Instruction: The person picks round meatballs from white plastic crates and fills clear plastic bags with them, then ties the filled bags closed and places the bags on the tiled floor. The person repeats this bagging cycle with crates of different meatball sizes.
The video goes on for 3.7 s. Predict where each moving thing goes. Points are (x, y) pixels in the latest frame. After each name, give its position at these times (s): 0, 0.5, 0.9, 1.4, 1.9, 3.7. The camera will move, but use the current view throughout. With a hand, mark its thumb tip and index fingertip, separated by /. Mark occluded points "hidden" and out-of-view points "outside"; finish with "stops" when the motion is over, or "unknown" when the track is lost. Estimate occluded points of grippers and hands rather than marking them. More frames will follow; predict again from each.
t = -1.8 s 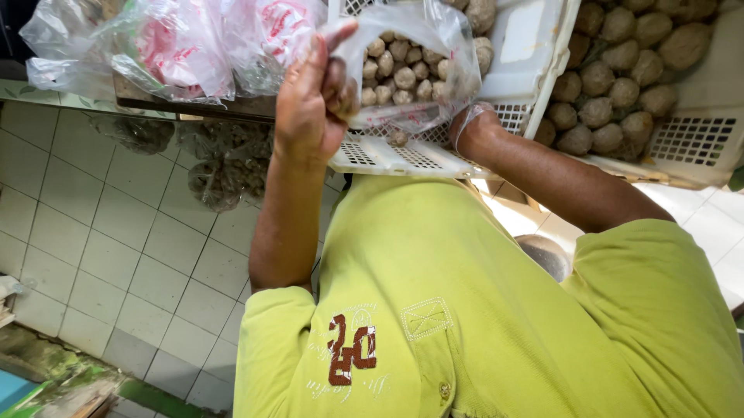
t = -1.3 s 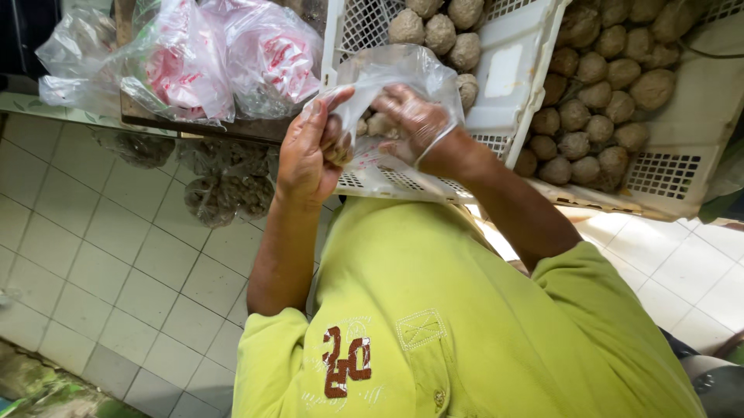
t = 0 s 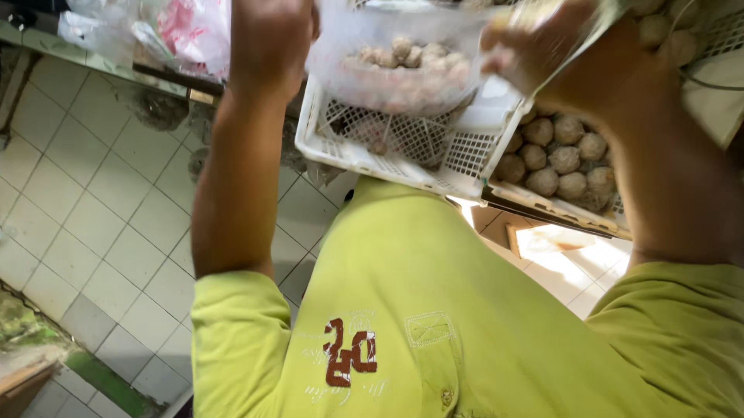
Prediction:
clear plastic bag of small meatballs: (398, 58) (451, 100) (341, 115) (277, 177) (279, 156) (371, 76)
left hand: outside/(325, 6) (462, 32)/(448, 68) (272, 82)/(301, 78) (42, 293)/(61, 278) (45, 285)/(69, 257) (265, 53)/(303, 38)
right hand: (500, 75)/(499, 55) (518, 50)/(507, 30) unknown

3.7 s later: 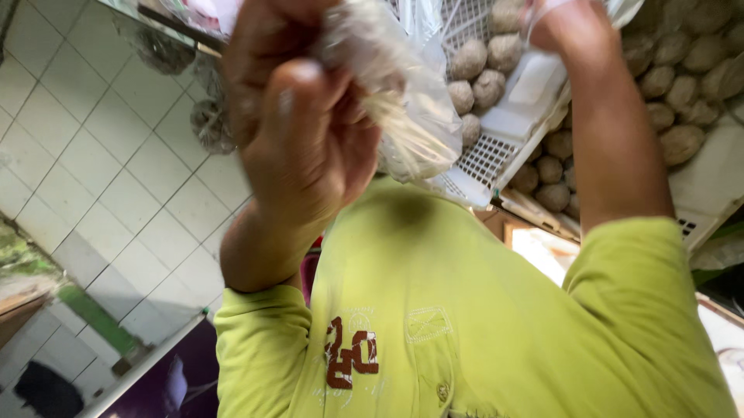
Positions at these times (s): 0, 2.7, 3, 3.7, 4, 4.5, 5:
clear plastic bag of small meatballs: (407, 110) (370, 91) (358, 91) (377, 107) (382, 97) (415, 94) (401, 90)
left hand: (290, 74)/(336, 52) (326, 146)/(320, 84) (308, 126)/(308, 55) (308, 170)/(320, 90) (276, 142)/(282, 60) (259, 116)/(264, 43) (279, 118)/(288, 47)

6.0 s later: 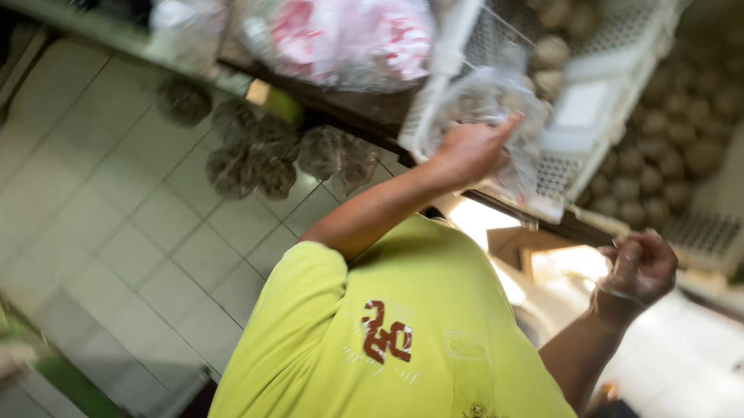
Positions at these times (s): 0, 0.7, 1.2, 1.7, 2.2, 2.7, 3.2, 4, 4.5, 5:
clear plastic bag of small meatballs: (494, 122) (493, 68) (471, 123) (180, 326) (189, 248) (178, 193) (164, 146) (162, 133) stops
left hand: (506, 156)/(521, 112) (621, 52)/(620, 30) (365, 266)/(362, 224) (92, 380)/(107, 339) (74, 279)/(97, 265) (85, 201)/(104, 197) (96, 141)/(113, 142) (82, 108)/(101, 105) (155, 151)/(162, 160) (204, 201)/(205, 201)
right hand: (632, 243)/(641, 238) (601, 179)/(614, 168) (623, 155)/(631, 147) (396, 182)/(393, 182) (339, 204)/(339, 192) (301, 180)/(308, 172) (298, 240)/(310, 236) (292, 228)/(302, 223) (278, 237)/(276, 231) (274, 277)/(283, 274)

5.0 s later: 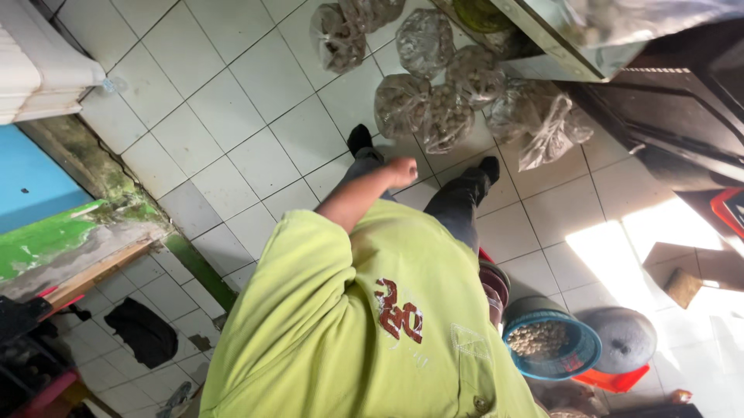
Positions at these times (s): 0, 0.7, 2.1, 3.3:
left hand: (425, 171)/(422, 169) (517, 192)/(522, 181) outside outside
right hand: (490, 280)/(495, 276) (591, 330)/(592, 327) outside outside

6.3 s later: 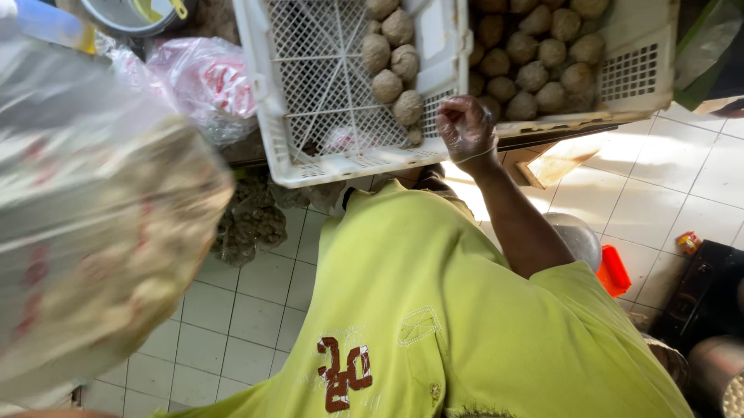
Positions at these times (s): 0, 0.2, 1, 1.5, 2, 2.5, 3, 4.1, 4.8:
clear plastic bag of small meatballs: hidden hidden (565, 71) (542, 112) (535, 104) (538, 83) (537, 87) stops
right hand: (437, 117)/(444, 106) (477, 109)/(479, 90) (523, 115)/(524, 111) (551, 139)/(576, 112) (548, 122)/(579, 71) (557, 104)/(585, 59) (562, 97)/(587, 64) (528, 113)/(524, 106) (540, 104)/(538, 71)

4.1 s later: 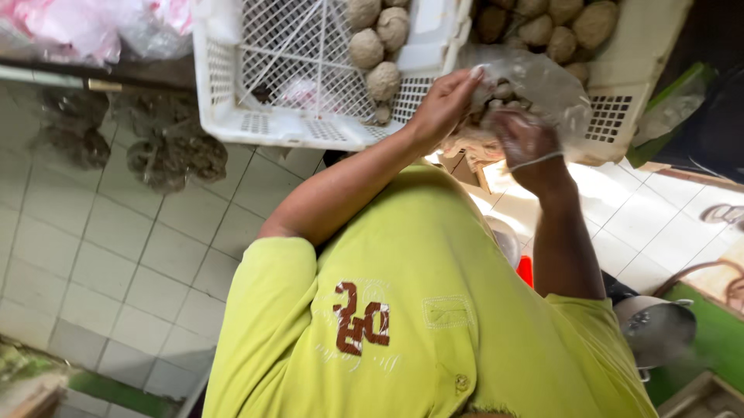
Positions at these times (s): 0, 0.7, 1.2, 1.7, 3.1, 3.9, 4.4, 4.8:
left hand: (476, 77)/(491, 92) (477, 84)/(493, 90) (479, 82)/(497, 89) (497, 69)/(510, 74) (505, 84)/(523, 86) (472, 78)/(494, 88) (477, 77)/(502, 84) (479, 78)/(503, 85)
right hand: (499, 127)/(498, 118) (513, 120)/(522, 85) (504, 120)/(518, 82) (493, 106)/(500, 83) (504, 101)/(505, 80) (497, 130)/(508, 81) (495, 118)/(512, 78) (497, 120)/(513, 82)

